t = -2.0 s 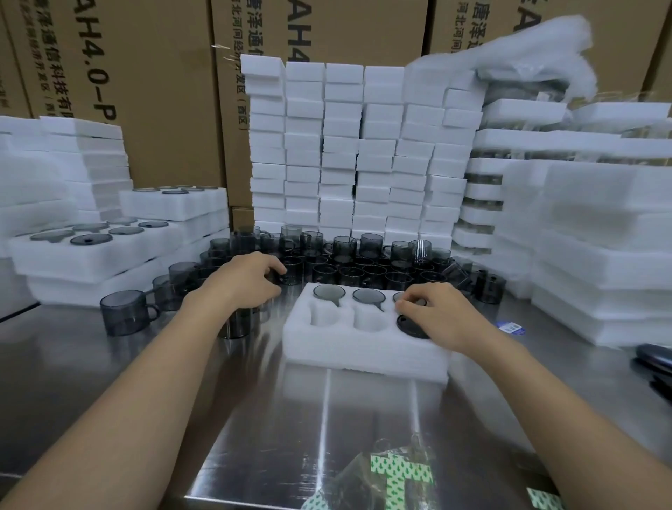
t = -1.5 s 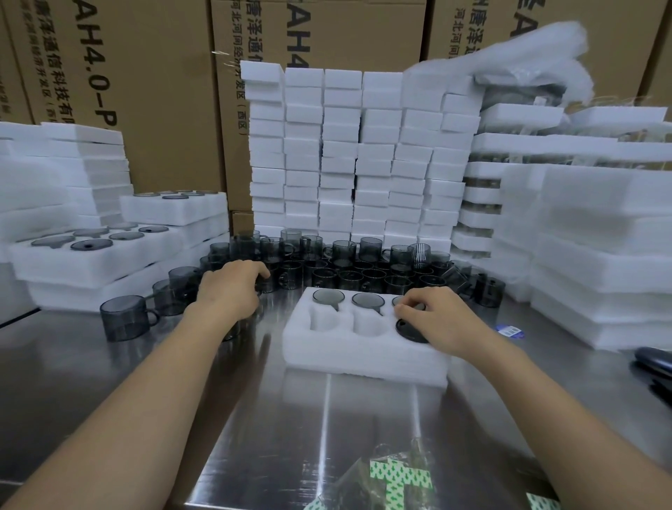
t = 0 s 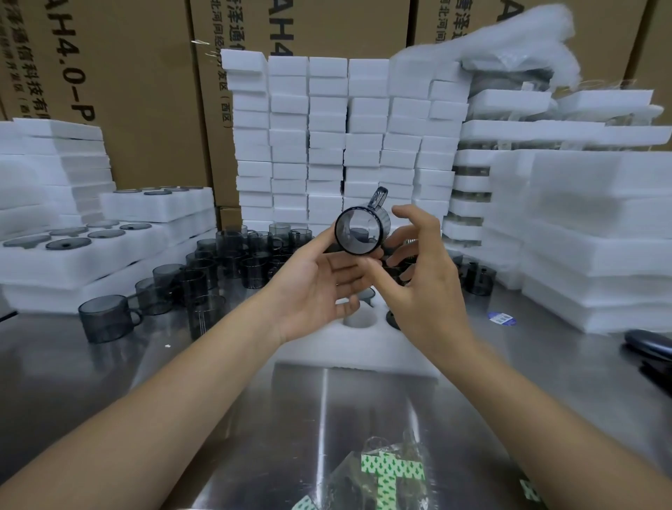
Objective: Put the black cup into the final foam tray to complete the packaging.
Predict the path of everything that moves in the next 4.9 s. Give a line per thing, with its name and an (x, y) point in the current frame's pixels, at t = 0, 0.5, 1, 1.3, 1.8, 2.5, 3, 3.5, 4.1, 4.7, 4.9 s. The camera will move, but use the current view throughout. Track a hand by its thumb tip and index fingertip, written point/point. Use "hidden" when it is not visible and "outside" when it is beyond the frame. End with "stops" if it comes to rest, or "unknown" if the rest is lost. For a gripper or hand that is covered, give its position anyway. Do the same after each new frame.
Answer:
smoky black glass cup: (361, 228) (370, 229) (381, 224) (375, 227) (361, 236) (360, 239) (357, 238) (360, 248) (351, 294) (356, 304) (358, 306)
left hand: (352, 226)/(381, 261) (359, 227)/(371, 243) (353, 215)/(376, 228) (351, 222)/(369, 235) (340, 211)/(363, 231) (342, 216)/(360, 232) (338, 214)/(360, 235) (349, 228)/(358, 241) (372, 267)/(319, 289) (363, 257)/(323, 290) (368, 280)/(329, 295)
right hand: (365, 261)/(392, 211) (370, 262)/(394, 222) (366, 258)/(395, 218) (361, 260)/(397, 228) (377, 245)/(360, 256) (377, 242)/(361, 255) (373, 242)/(359, 255) (395, 230)/(364, 275) (375, 278)/(363, 281) (365, 305)/(354, 283) (371, 306)/(358, 289)

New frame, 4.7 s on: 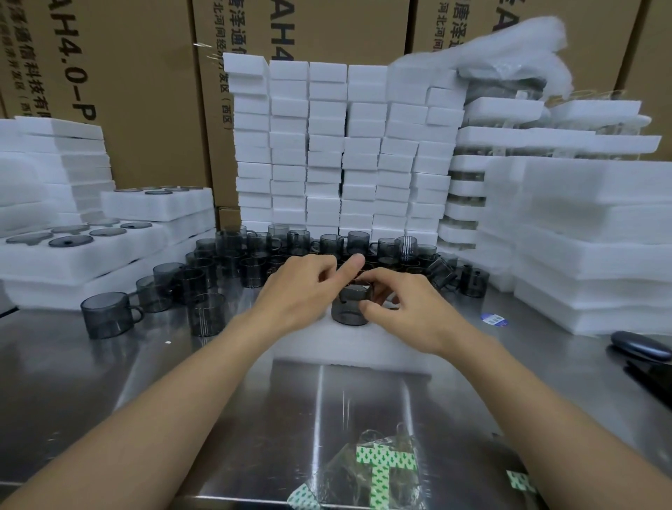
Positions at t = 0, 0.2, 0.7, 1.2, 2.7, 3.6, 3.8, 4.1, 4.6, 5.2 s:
smoky black glass cup: (207, 314) (207, 314) (207, 314) (207, 314) (255, 263) (354, 247) (366, 238) (363, 247) (360, 236) (358, 238)
left hand: (361, 258)/(321, 289) (364, 279)/(327, 294) (348, 284)/(322, 301) (267, 233)/(249, 255) (273, 283)/(275, 252) (344, 227)/(364, 262) (341, 235)/(363, 263) (346, 241)/(369, 274) (341, 222)/(369, 238) (348, 233)/(358, 244)
right hand: (362, 304)/(351, 283) (368, 305)/(355, 289) (354, 296)/(352, 284) (342, 311)/(343, 298) (322, 315)/(330, 263) (357, 273)/(370, 221) (358, 262)/(396, 227) (351, 270)/(387, 223) (361, 253)/(370, 240) (371, 244)/(371, 246)

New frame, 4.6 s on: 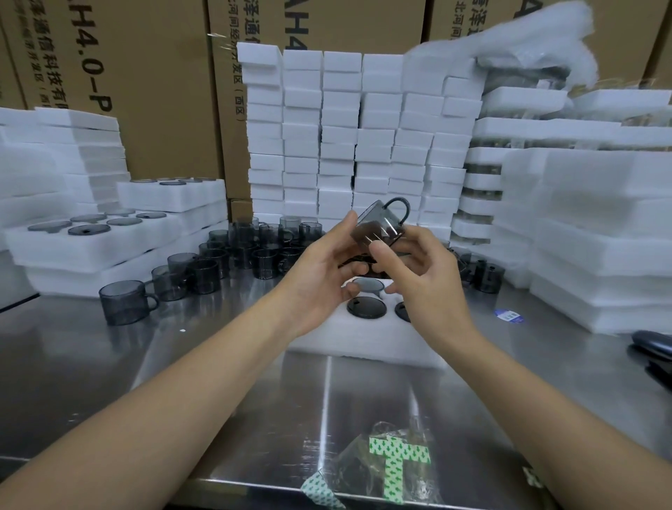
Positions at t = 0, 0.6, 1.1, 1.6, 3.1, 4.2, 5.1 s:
smoky black glass cup: (366, 307) (366, 307) (366, 307) (366, 307) (366, 307) (359, 246) hidden
smoky black glass cup: (378, 226) (375, 228) (373, 230) (327, 280) hidden (305, 243) hidden
white six-slot foam tray: (366, 324) (366, 324) (366, 324) (366, 324) (366, 324) (359, 263) (100, 198)
left hand: (357, 213)/(384, 229) (363, 224)/(372, 236) (371, 229)/(374, 222) (329, 276)/(335, 272) (379, 306)/(354, 273) (306, 239)/(303, 228) (50, 174)/outside
right hand: (376, 245)/(385, 231) (386, 235)/(385, 238) (397, 229)/(367, 249) (408, 233)/(388, 252) (378, 289)/(373, 277) (453, 220)/(415, 240) (404, 280)/(394, 309)

